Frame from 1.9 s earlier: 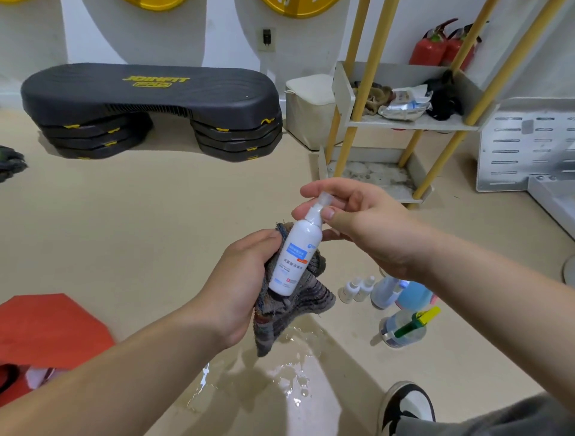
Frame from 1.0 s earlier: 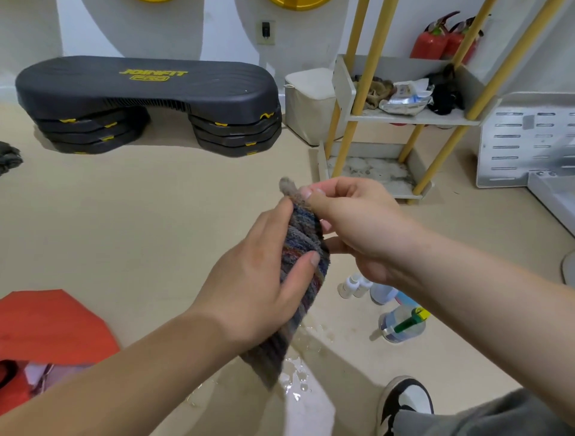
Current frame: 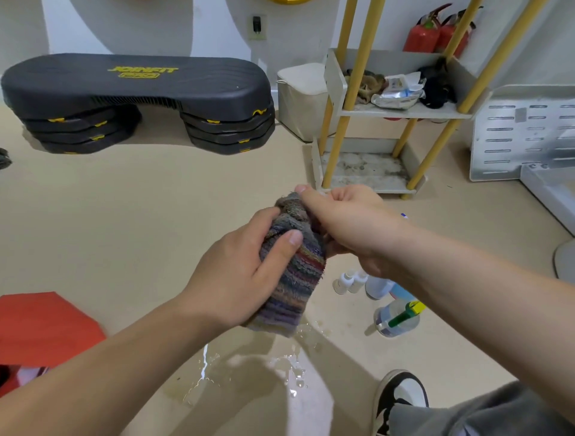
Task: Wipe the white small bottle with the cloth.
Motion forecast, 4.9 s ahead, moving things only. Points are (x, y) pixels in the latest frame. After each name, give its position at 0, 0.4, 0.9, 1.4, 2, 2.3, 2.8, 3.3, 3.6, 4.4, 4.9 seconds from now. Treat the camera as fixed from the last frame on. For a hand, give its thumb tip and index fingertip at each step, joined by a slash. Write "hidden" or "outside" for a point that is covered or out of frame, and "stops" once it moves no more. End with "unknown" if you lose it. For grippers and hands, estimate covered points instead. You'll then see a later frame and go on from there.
striped cloth: (292, 270) (271, 260) (282, 246) (272, 269) (296, 291) (271, 295) (279, 297) (292, 290) (267, 289) (236, 283) (244, 260)
small white bottle with blue label: (291, 214) (289, 216) (293, 212) (284, 214) (330, 243) (361, 263) (343, 251) hidden hidden (321, 256) hidden
small clear bottle with purple label: hidden hidden hidden hidden hidden hidden (251, 259) (251, 259) (251, 259) (252, 251) (261, 227)
left hand: (292, 228)/(289, 229) (246, 210)/(275, 226) (260, 216)/(275, 236) (242, 216)/(276, 229) (290, 229)/(295, 252) (270, 250)/(274, 271) (287, 270)/(286, 285) (297, 268)/(299, 278) (275, 269)/(275, 275) (234, 272)/(236, 270) (235, 231)/(241, 239)
right hand: (294, 186)/(305, 212) (303, 188)/(310, 208) (290, 194)/(304, 217) (300, 189)/(305, 216) (353, 200)/(358, 226) (366, 230)/(382, 241) (351, 241)/(357, 243) (348, 253)/(357, 249) (295, 249)/(303, 243) (250, 249)/(250, 252) (256, 223)/(260, 228)

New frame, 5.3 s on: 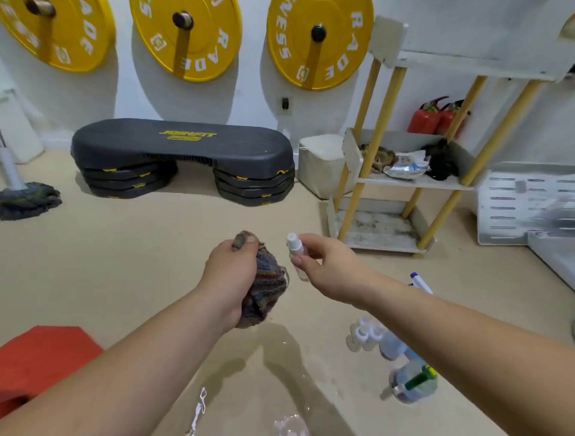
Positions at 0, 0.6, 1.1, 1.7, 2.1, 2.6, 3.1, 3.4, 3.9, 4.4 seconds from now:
striped cloth: (262, 286) (291, 302) (288, 324) (318, 261) (274, 294) (324, 278) (314, 341) (318, 293) (315, 278) (293, 334)
small clear bottle with purple label: (298, 256) (326, 320) (321, 312) (321, 326) (310, 312) (337, 256) (319, 270) (328, 255) (332, 261) (314, 268)
left hand: (254, 234)/(261, 248) (301, 278)/(310, 287) (300, 257)/(308, 278) (325, 276)/(329, 260) (254, 225)/(278, 237) (337, 303)/(333, 264) (298, 264)/(318, 269) (309, 268)/(321, 262) (309, 267)/(328, 271) (307, 264)/(325, 282)
right hand: (293, 250)/(295, 259) (311, 299)/(317, 309) (305, 288)/(312, 301) (314, 293)/(312, 304) (303, 289)/(302, 306) (322, 275)/(317, 270) (311, 265)/(301, 269) (316, 258)/(307, 260) (322, 255)/(317, 255) (335, 240)/(321, 244)

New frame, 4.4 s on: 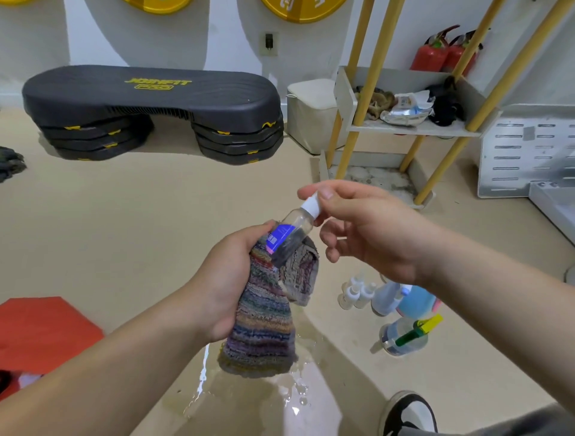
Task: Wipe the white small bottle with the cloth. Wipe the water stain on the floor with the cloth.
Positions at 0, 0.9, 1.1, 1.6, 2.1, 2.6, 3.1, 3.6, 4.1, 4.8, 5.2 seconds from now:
striped cloth: (267, 306) (274, 297) (290, 230) (287, 260) (270, 310) (260, 348) (294, 369) (337, 348) (328, 342) (187, 372) (209, 316)
small clear bottle with purple label: (290, 230) (302, 235) (305, 220) (310, 216) (297, 245) (343, 279) (364, 312) (357, 301) (375, 314) stops
left hand: (283, 225)/(304, 245) (279, 210)/(291, 239) (295, 231)/(298, 245) (297, 230)/(302, 249) (282, 224)/(300, 248) (285, 290)/(272, 316) (285, 351)/(296, 339) (312, 347)/(318, 337) (355, 377)/(359, 351) (210, 384)/(190, 366) (233, 320)/(216, 305)
right hand: (316, 195)/(299, 201) (307, 196)/(317, 213) (300, 197)/(315, 220) (294, 209)/(311, 226) (289, 234)/(297, 249) (357, 269)/(364, 276) (372, 306)/(368, 303) (359, 298)/(356, 295) (346, 318)/(344, 325) (261, 346)/(265, 355) (265, 310)/(265, 318)

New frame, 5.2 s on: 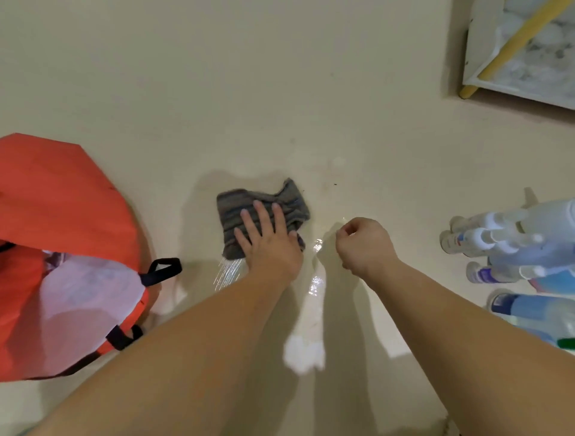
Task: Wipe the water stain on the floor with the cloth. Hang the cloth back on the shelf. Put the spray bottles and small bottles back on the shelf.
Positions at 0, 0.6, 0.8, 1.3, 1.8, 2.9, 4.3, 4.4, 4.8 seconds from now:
striped cloth: (261, 216) (293, 212) (339, 273) (351, 269) (568, 54) hidden hidden hidden hidden
clear spray bottle with yellow-green trigger: (535, 316) (535, 316) (535, 316) (535, 316) (535, 316) hidden (566, 324) (567, 323) (553, 334)
blue spray bottle with pink trigger: (555, 282) (555, 282) (555, 282) (555, 282) hidden hidden (538, 272) (536, 272) (544, 263)
left hand: (290, 228)/(271, 203) (307, 237)/(304, 211) (344, 308)/(354, 289) (388, 235)/(382, 204) outside unknown
right hand: (343, 231)/(340, 241) (359, 223)/(356, 228) (366, 229)/(362, 235) (407, 210)/(398, 231) outside unknown

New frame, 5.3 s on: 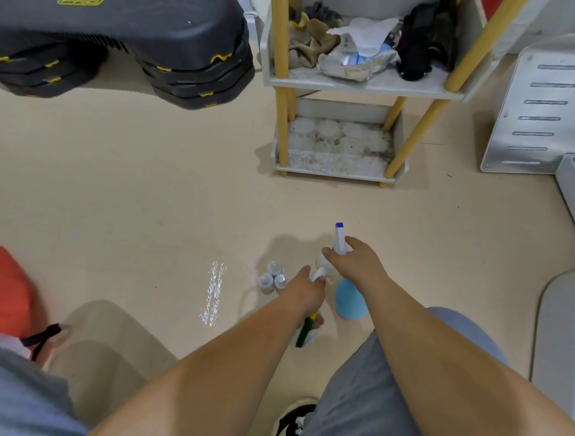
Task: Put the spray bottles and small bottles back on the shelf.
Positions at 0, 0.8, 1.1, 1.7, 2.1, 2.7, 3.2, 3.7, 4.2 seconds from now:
clear spray bottle with yellow-green trigger: (306, 331) (265, 294) (136, 189) hidden hidden hidden outside outside outside
blue spray bottle with pink trigger: (350, 299) (334, 288) (382, 152) hidden hidden hidden outside outside outside
white spray bottle with dark blue nozzle: (334, 252) (359, 232) (411, 30) hidden hidden hidden outside outside outside
pale blue spray bottle with white trigger: (317, 276) (252, 205) outside hidden hidden hidden outside outside outside
left hand: (319, 272)/(306, 261) (238, 194)/(252, 217) unknown
right hand: (327, 246)/(341, 240) (359, 234)/(360, 230) outside unknown

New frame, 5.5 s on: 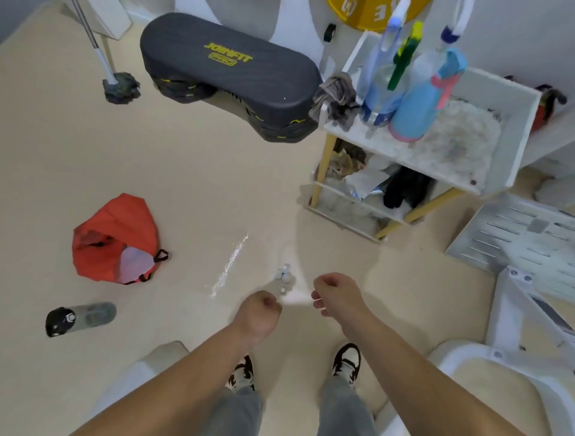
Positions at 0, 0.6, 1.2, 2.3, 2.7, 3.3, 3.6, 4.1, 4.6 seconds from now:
small white bottle with blue label: (286, 269) hidden hidden (440, 231) (500, 135) hidden hidden hidden hidden
small clear bottle with purple label: (284, 290) (284, 290) (284, 277) (516, 248) outside (559, 50) (543, 61) outside hidden
small white pump bottle: (279, 276) hidden hidden (426, 245) (482, 158) hidden hidden hidden hidden
small white pump bottle: (287, 279) (287, 279) hidden (494, 226) outside (540, 66) (515, 79) (554, 43) hidden
left hand: (274, 309)/(277, 311) (272, 278)/(286, 260) (287, 274)/(284, 275) (428, 216)/(448, 210) (495, 105)/(512, 100) (497, 87)/(522, 73) (488, 98)/(489, 95) (539, 31)/(534, 26) outside
right hand: (319, 285)/(315, 289) (283, 290)/(292, 273) (284, 282)/(280, 270) (481, 229)/(477, 216) (548, 110)/(547, 97) (529, 80)/(528, 70) (504, 95)/(502, 89) (551, 50)/(541, 53) outside

